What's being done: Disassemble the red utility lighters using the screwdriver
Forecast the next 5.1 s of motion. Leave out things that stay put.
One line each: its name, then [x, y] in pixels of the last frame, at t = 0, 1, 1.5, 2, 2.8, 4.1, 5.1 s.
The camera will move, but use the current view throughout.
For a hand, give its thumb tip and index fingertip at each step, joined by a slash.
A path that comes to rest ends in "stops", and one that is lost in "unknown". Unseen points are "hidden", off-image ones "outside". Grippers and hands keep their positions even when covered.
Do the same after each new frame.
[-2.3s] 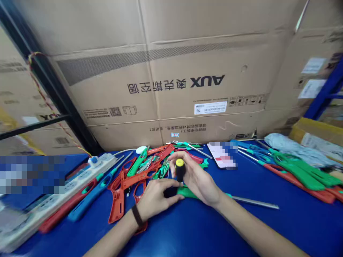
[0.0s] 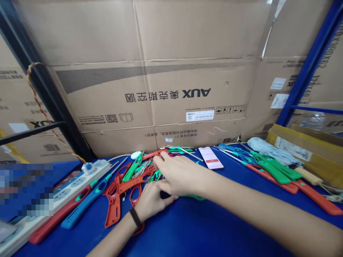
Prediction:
black and yellow screwdriver: hidden [210, 147] [239, 154] [230, 159] [229, 168] [243, 180] [242, 182]
green utility lighter: [196, 197] [185, 198] [183, 194] [79, 202] [82, 200] stops
red lighter shell half: [136, 201] [136, 201] [136, 201] [136, 201] [136, 201] [136, 213] [145, 229]
red lighter shell half: [133, 183] [133, 183] [133, 183] [133, 183] [133, 183] [141, 178] [146, 246]
left hand: [175, 196]/[172, 195] [168, 209]/[169, 194] [180, 206]/[173, 202] [81, 204]/[66, 204] [139, 200]/[139, 182] [140, 186]/[137, 187] outside/[133, 235]
right hand: [160, 182]/[157, 166] [205, 133]/[212, 146] [247, 148]/[242, 153] [238, 151]/[234, 157] [234, 152]/[232, 159] [232, 152]/[239, 168] [229, 154]/[237, 170]

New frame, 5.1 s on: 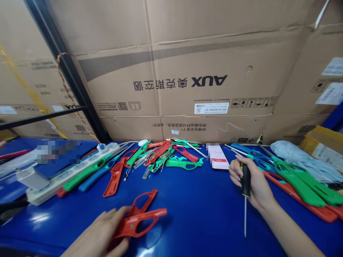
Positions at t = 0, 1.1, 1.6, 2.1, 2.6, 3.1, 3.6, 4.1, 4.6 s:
black and yellow screwdriver: [245, 190] [239, 189] [242, 189] [242, 189] [243, 190] [251, 186] [216, 196] [209, 197] [218, 192]
red lighter shell half: [137, 209] [183, 174] [183, 174] [183, 174] [183, 174] [183, 174] [183, 174] [183, 175] [196, 202]
red lighter shell half: [136, 224] [168, 189] [168, 189] [168, 189] [168, 189] [168, 189] [171, 191] [136, 187] [136, 187]
metal lighter nozzle with wires: hidden hidden hidden hidden [148, 143] [224, 210] [209, 203] [254, 211] [268, 213]
left hand: [119, 238]/[126, 212] [143, 170]/[144, 166] [154, 165]/[151, 166] [168, 152]/[163, 152] [141, 137]/[134, 144] [203, 202]/[202, 200] [169, 198]/[171, 198] [176, 182]/[176, 176] [189, 207]/[194, 198]
right hand: [235, 155]/[242, 175] [229, 158]/[236, 174] [227, 157]/[233, 171] [229, 157]/[233, 170] [227, 158]/[232, 170] [233, 156]/[240, 171] [202, 213]/[203, 196] [199, 193]/[195, 194] [202, 191]/[199, 192]

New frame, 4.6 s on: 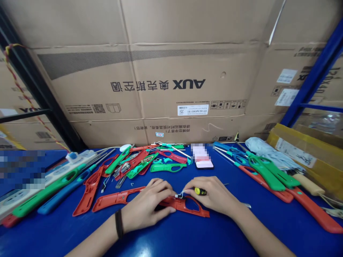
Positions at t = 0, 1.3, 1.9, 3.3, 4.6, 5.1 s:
black and yellow screwdriver: [202, 191] [200, 205] [197, 192] [195, 205] [202, 195] [200, 190]
red lighter shell half: [181, 204] [169, 199] [172, 200] [173, 200] [168, 193] [168, 193]
metal lighter nozzle with wires: [244, 205] [239, 209] [237, 204] [236, 205] [186, 195] [187, 195]
left hand: [174, 211]/[179, 201] [172, 208]/[172, 196] [173, 210]/[173, 194] [173, 206]/[178, 200] [166, 200]/[170, 195] [165, 200]/[171, 196]
right hand: [187, 193]/[184, 194] [186, 201]/[180, 197] [185, 191]/[184, 190] [190, 207]/[179, 203] [190, 200]/[190, 195] [189, 202]/[188, 192]

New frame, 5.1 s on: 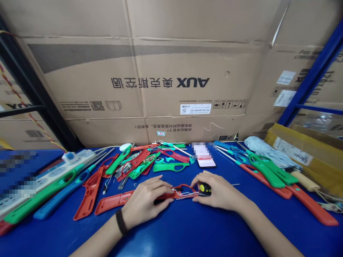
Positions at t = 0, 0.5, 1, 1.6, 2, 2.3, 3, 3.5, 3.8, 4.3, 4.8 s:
black and yellow screwdriver: [205, 188] [203, 194] [205, 195] [200, 194] [198, 194] [200, 193] [206, 206] [205, 199] [212, 199] [215, 193] [218, 193]
metal lighter nozzle with wires: [193, 193] [186, 196] [184, 198] [188, 198] [188, 198] [185, 198] [236, 197] [189, 199] [196, 199] [202, 195] [201, 195]
left hand: [172, 199]/[177, 196] [174, 200]/[182, 196] [173, 202]/[182, 200] [175, 201]/[179, 200] [176, 200]/[181, 199] [176, 201]/[181, 200] [176, 204]/[178, 201] [176, 205]/[179, 202] [176, 204]/[180, 203] [176, 204]/[178, 205] [175, 203]/[182, 203]
right hand: [195, 201]/[194, 191] [191, 198]/[185, 195] [193, 199]/[187, 200] [193, 200]/[188, 198] [193, 201]/[189, 197] [192, 195]/[189, 198] [196, 205]/[187, 201] [197, 199]/[192, 200] [200, 202]/[192, 200] [204, 199]/[197, 192] [208, 193]/[206, 194]

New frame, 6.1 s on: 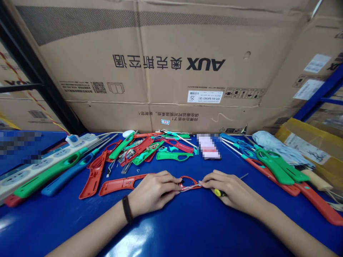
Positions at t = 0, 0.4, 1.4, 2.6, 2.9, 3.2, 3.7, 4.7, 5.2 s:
black and yellow screwdriver: [220, 192] [218, 197] [219, 186] [217, 183] [219, 187] [218, 187] [218, 187] [218, 189] [219, 189]
metal lighter nozzle with wires: [201, 183] [223, 178] [203, 181] [204, 184] [203, 185] [202, 184] [202, 183] stops
left hand: [178, 192]/[184, 191] [178, 193]/[184, 193] [176, 191]/[183, 187] [174, 188]/[183, 187] [174, 188]/[183, 184] [174, 189]/[183, 184] [175, 190]/[183, 183] [175, 190]/[183, 184] [176, 187]/[180, 187]
right hand: [221, 190]/[200, 189] [218, 194]/[199, 188] [208, 185]/[200, 178] [206, 183]/[202, 184] [207, 186]/[201, 186] [208, 185]/[199, 184] [207, 184]/[202, 183] [215, 186]/[198, 185] [218, 187]/[198, 184]

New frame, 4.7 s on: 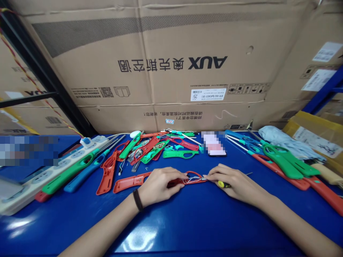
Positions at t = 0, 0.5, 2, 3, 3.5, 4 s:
red lighter shell half: [183, 179] [184, 179] [189, 177] [187, 178] [188, 180] [191, 177]
metal lighter nozzle with wires: [207, 178] [207, 177] [229, 170] [204, 176] stops
left hand: [183, 185]/[190, 179] [184, 183]/[187, 183] [195, 185]/[197, 184] [190, 183]/[190, 185] [189, 184]/[189, 186] [193, 186]/[199, 181]
right hand: [221, 181]/[205, 181] [224, 182]/[205, 179] [219, 180]/[205, 180] [214, 179]/[202, 180] [216, 181]/[204, 180] [212, 179]/[204, 176]

